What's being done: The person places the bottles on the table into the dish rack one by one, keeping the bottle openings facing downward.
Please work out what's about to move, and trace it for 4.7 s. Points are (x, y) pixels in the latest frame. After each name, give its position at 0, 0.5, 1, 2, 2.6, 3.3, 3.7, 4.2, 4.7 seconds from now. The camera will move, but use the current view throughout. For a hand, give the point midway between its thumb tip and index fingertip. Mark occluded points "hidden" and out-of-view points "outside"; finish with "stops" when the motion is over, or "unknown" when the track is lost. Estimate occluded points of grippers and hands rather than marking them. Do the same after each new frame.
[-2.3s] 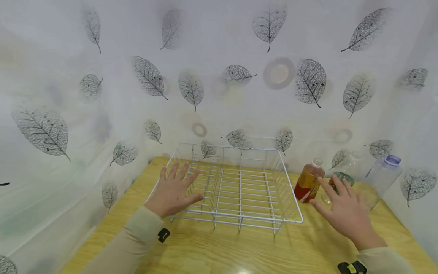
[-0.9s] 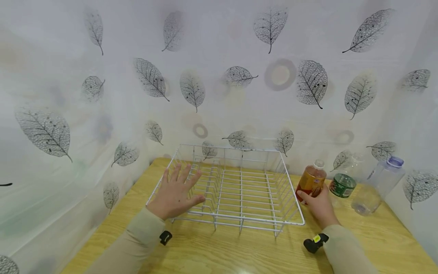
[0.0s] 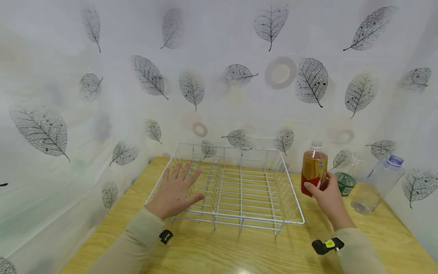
plastic bottle with red and gold label: (314, 170) (295, 164) (264, 175) (246, 186) (245, 186) (250, 174) (254, 176) (258, 177) (259, 180)
left hand: (202, 183) (209, 182) (226, 180) (249, 188) (248, 188) (248, 177) (253, 179) (256, 181) (251, 181)
right hand: (316, 176) (302, 169) (273, 179) (255, 187) (255, 187) (269, 164) (262, 166) (260, 170) (261, 171)

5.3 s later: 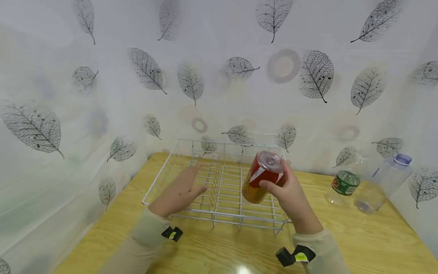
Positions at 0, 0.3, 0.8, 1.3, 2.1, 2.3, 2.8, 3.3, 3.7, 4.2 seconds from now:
plastic bottle with red and gold label: (261, 179) (263, 179) (265, 178) (267, 177) (253, 159) (248, 149) (236, 144) (232, 148) stops
left hand: (205, 175) (183, 168) (165, 167) (163, 169) stops
right hand: (263, 168) (264, 168) (267, 166) (272, 164) (254, 148) (249, 140) (236, 132) (234, 136) (235, 137) (240, 136)

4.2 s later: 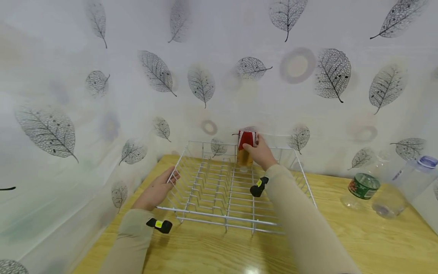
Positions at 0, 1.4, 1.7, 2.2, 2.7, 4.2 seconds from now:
right hand: (251, 138) (286, 129) (311, 138) (369, 171) (378, 192) (355, 190)

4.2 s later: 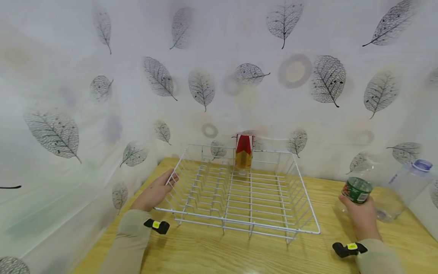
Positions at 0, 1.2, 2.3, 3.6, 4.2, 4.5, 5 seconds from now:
clear plastic bottle with green label: (359, 187) (328, 167) (270, 185) (261, 183) (273, 189) (280, 189) (290, 185)
left hand: (172, 175) (181, 167) (242, 184) (248, 188) (262, 195) (263, 195) (231, 177)
right hand: (352, 192) (328, 176) (276, 188) (281, 173) (285, 169) (289, 170) (299, 166)

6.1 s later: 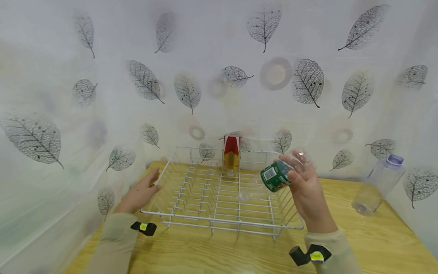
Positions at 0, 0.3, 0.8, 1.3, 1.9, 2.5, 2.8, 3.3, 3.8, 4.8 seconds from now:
clear plastic bottle with green label: (276, 177) (276, 173) (266, 162) (255, 152) (250, 151) stops
right hand: (290, 159) (290, 159) (275, 148) (259, 136) (251, 135) (249, 140) (251, 142) (261, 140) unknown

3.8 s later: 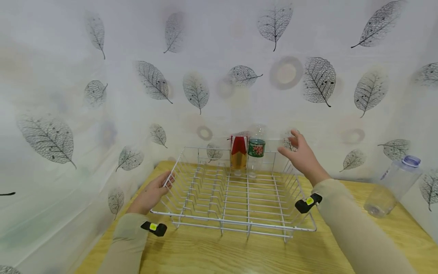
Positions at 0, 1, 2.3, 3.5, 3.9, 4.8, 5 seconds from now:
clear water bottle with purple neck: (393, 186) (393, 186) (393, 186) (375, 180) (342, 170) (292, 169) (279, 179)
left hand: (168, 179) (169, 178) (169, 178) (169, 177) (169, 176) (209, 179) (223, 181)

